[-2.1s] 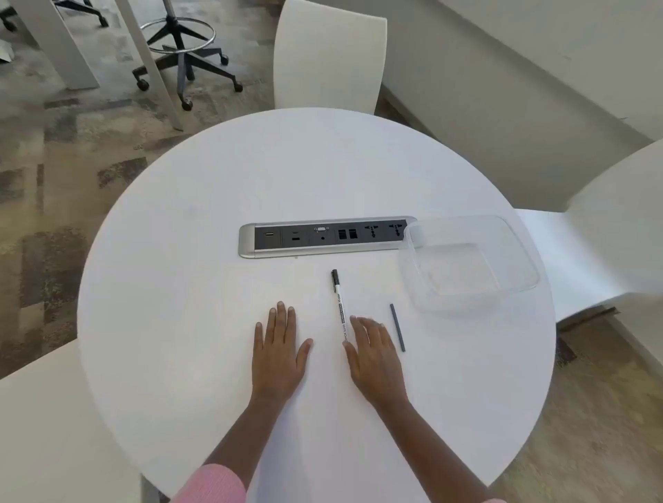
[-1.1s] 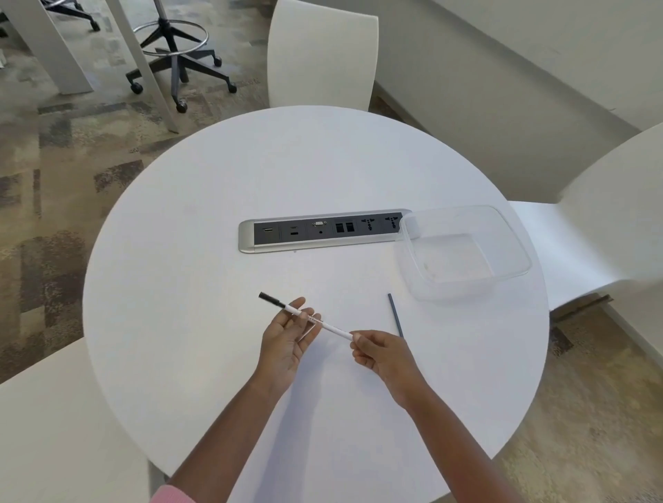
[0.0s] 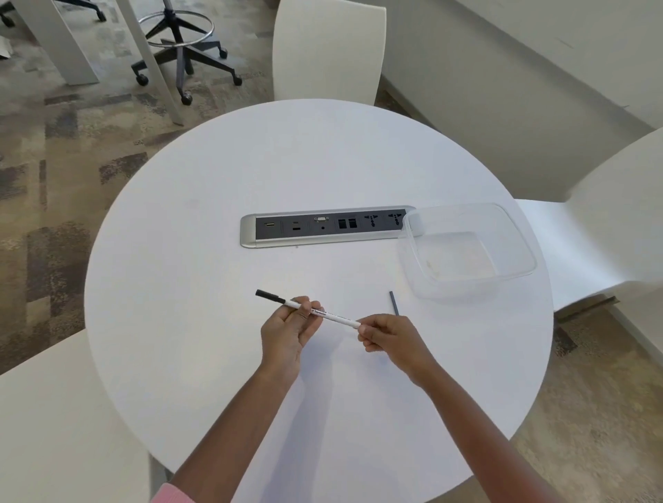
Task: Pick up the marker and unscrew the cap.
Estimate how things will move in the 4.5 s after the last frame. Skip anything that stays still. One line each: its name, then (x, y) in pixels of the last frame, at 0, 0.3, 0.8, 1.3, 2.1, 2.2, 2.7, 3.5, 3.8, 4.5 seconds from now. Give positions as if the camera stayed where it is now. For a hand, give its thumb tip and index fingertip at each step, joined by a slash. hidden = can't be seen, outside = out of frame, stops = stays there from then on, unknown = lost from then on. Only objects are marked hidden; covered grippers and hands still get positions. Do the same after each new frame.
white marker with black cap: (311, 310) (308, 304) (305, 299) (322, 283) (307, 292) (308, 293) (306, 296) (306, 294) (308, 292) (306, 302)
left hand: (308, 302)/(310, 299) (329, 311)/(335, 304) (333, 298)/(333, 294) (325, 276)/(332, 268) (317, 283)/(315, 280) (317, 284)/(314, 280) (315, 287)/(312, 284) (315, 283)/(312, 281) (325, 285)/(324, 276) (340, 295)/(341, 292)
right hand: (360, 328)/(353, 331) (357, 328)/(351, 341) (371, 318)/(362, 321) (351, 333)/(344, 345) (369, 296)/(359, 307) (382, 288)/(365, 302) (366, 300)/(361, 307) (367, 294)/(365, 294) (366, 292)/(362, 299) (360, 297)/(362, 302)

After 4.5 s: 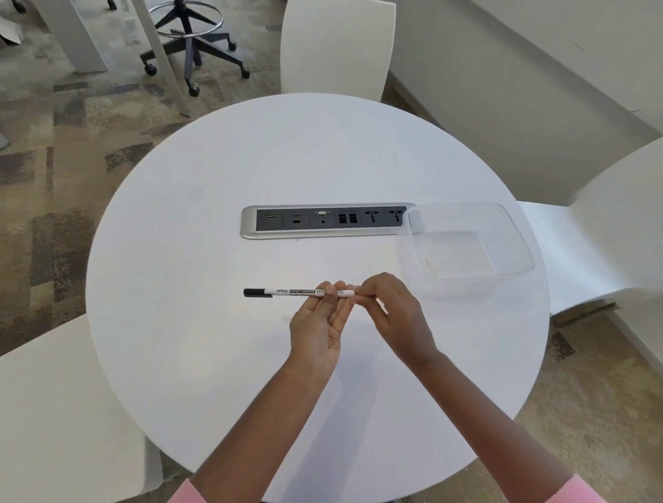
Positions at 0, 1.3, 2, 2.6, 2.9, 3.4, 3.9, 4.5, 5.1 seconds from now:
left hand: (336, 287)/(337, 284) (335, 282)/(334, 280) (346, 282)/(343, 280) (338, 286)/(338, 284) (340, 291)/(338, 287) (349, 291)/(346, 286) (343, 293)/(342, 289) (347, 295)/(347, 292) (350, 297)/(348, 295)
right hand: (356, 290)/(358, 295) (355, 287)/(351, 292) (361, 286)/(365, 297) (357, 289)/(359, 292) (359, 293)/(363, 305) (369, 292)/(372, 296) (361, 296)/(363, 308) (371, 301)/(374, 302) (368, 306)/(371, 317)

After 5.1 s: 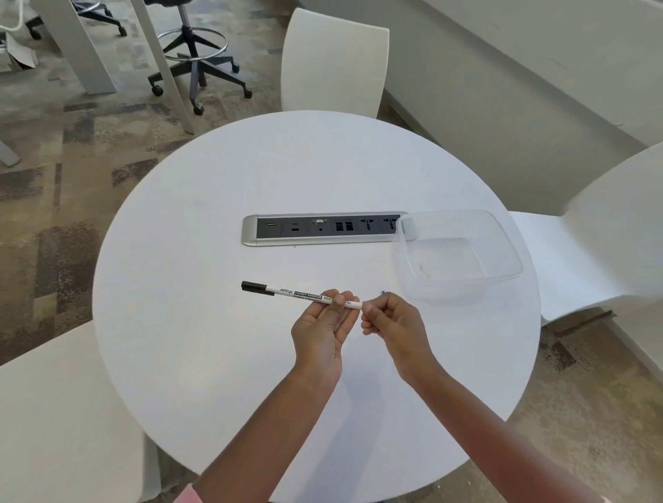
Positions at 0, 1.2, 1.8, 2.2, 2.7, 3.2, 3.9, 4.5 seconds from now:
white marker with black cap: (304, 296) (307, 293) (300, 298) (299, 295) (301, 295) (300, 291) (295, 287) (308, 281)
left hand: (344, 296)/(342, 293) (346, 294)/(346, 292) (340, 297)/(339, 296) (339, 295)/(338, 294) (341, 295)/(340, 294) (340, 291)/(339, 290) (342, 291)/(351, 281) (353, 291)/(358, 289)
right hand: (362, 305)/(364, 314) (370, 307)/(368, 310) (360, 304)/(360, 312) (360, 300)/(358, 306) (358, 302)/(357, 312) (359, 304)/(361, 300) (351, 303)/(345, 306) (369, 301)/(369, 302)

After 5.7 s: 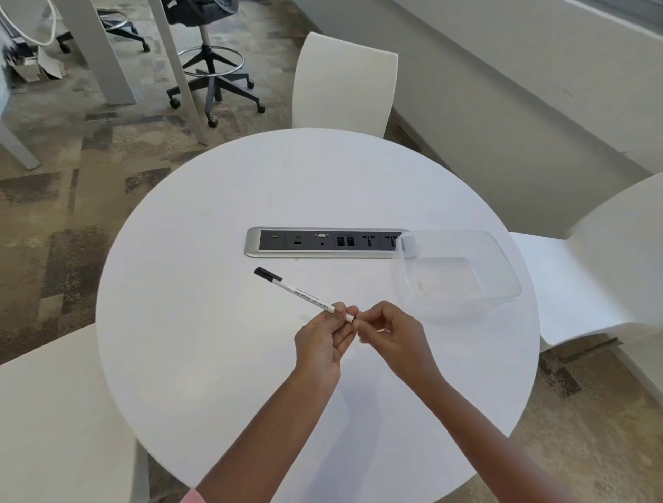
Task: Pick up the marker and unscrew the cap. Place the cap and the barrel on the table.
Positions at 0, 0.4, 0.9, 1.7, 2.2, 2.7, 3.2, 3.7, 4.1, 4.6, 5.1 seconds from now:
white marker with black cap: (305, 296) (304, 294) (271, 282) (288, 303) (293, 307) (325, 324) (355, 308) (357, 313) (380, 314) (359, 311) (369, 318)
short black end cap: hidden hidden (364, 316) (366, 319) (361, 313) (353, 307) stops
left hand: (347, 308)/(350, 308) (344, 316)/(346, 308) (314, 292)/(316, 290) (325, 314)/(328, 314) (326, 315)/(331, 318) (349, 329)/(354, 335) (320, 332)/(340, 344) (297, 323)/(330, 331) (298, 318)/(315, 321) (310, 338)/(297, 310) (308, 333)/(297, 341)
right hand: (355, 323)/(358, 326) (349, 323)/(351, 329) (373, 330)/(375, 330) (369, 326)/(374, 328) (366, 321)/(371, 323) (337, 312)/(338, 331) (343, 309)/(342, 320) (338, 317)/(336, 318) (362, 315)/(355, 318) (350, 318)/(348, 317) (360, 322)/(356, 321)

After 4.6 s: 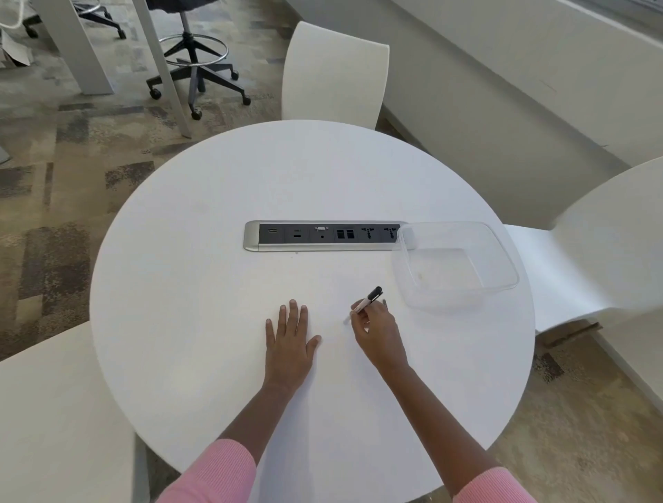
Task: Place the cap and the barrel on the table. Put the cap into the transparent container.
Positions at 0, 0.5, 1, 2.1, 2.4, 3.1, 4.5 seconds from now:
white marker with black cap: (365, 303) (376, 309) (402, 299) (325, 318) (315, 317) (320, 311) (320, 311)
black ink cartridge: hidden hidden (350, 321) (353, 319) (353, 319) (353, 319) (427, 264)
left hand: (315, 331)/(300, 303) (314, 326)/(300, 335) (315, 328)/(301, 335) (307, 324)/(299, 329) (300, 324)/(295, 326) (302, 338)/(293, 323) (330, 312)/(314, 314)
right hand: (356, 309)/(353, 309) (366, 313)/(362, 313) (387, 301)/(381, 305) (326, 327)/(330, 322) (317, 327)/(321, 322) (319, 318)/(322, 313) (436, 267)/(438, 265)

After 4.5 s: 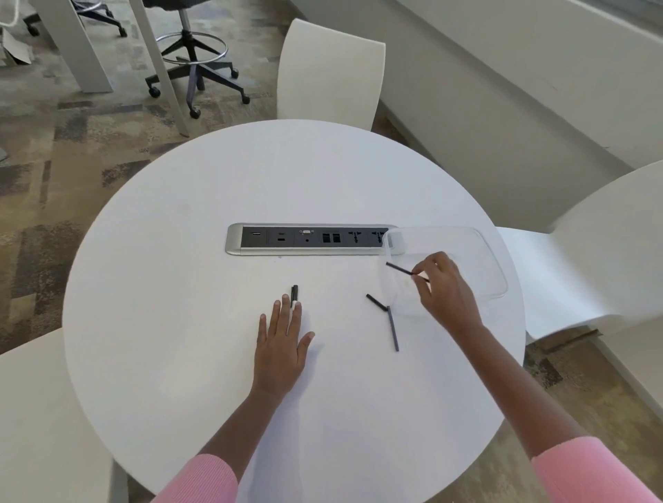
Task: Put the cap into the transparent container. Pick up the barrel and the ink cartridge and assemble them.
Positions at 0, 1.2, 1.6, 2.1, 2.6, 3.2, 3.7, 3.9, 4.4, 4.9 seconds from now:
white marker with black cap: (294, 299) (294, 299) (294, 299) (294, 299) (294, 299) (294, 299) (298, 324) (297, 313) stops
blue-gray ink cartridge: (394, 329) (394, 329) (394, 329) (394, 329) (391, 321) (385, 334) (367, 340) (369, 335) (366, 321) (364, 319)
black ink cartridge: (407, 272) (428, 279) stops
left hand: (307, 320)/(294, 321) (352, 334)/(336, 334) (354, 334)/(338, 337) (309, 341)/(308, 321) (278, 342)/(276, 328) (281, 337)/(273, 317) (295, 328)/(287, 328) (301, 319)/(297, 327) (305, 305)/(309, 310) (313, 307)/(316, 310)
right hand: (419, 275)/(421, 272) (440, 273)/(437, 271) (445, 246)/(441, 248) (394, 312)/(392, 313) (394, 333)/(398, 328) (390, 346)/(386, 337) (366, 349)/(365, 345) (364, 342)/(365, 342) (357, 318)/(348, 316) (353, 315)/(346, 313)

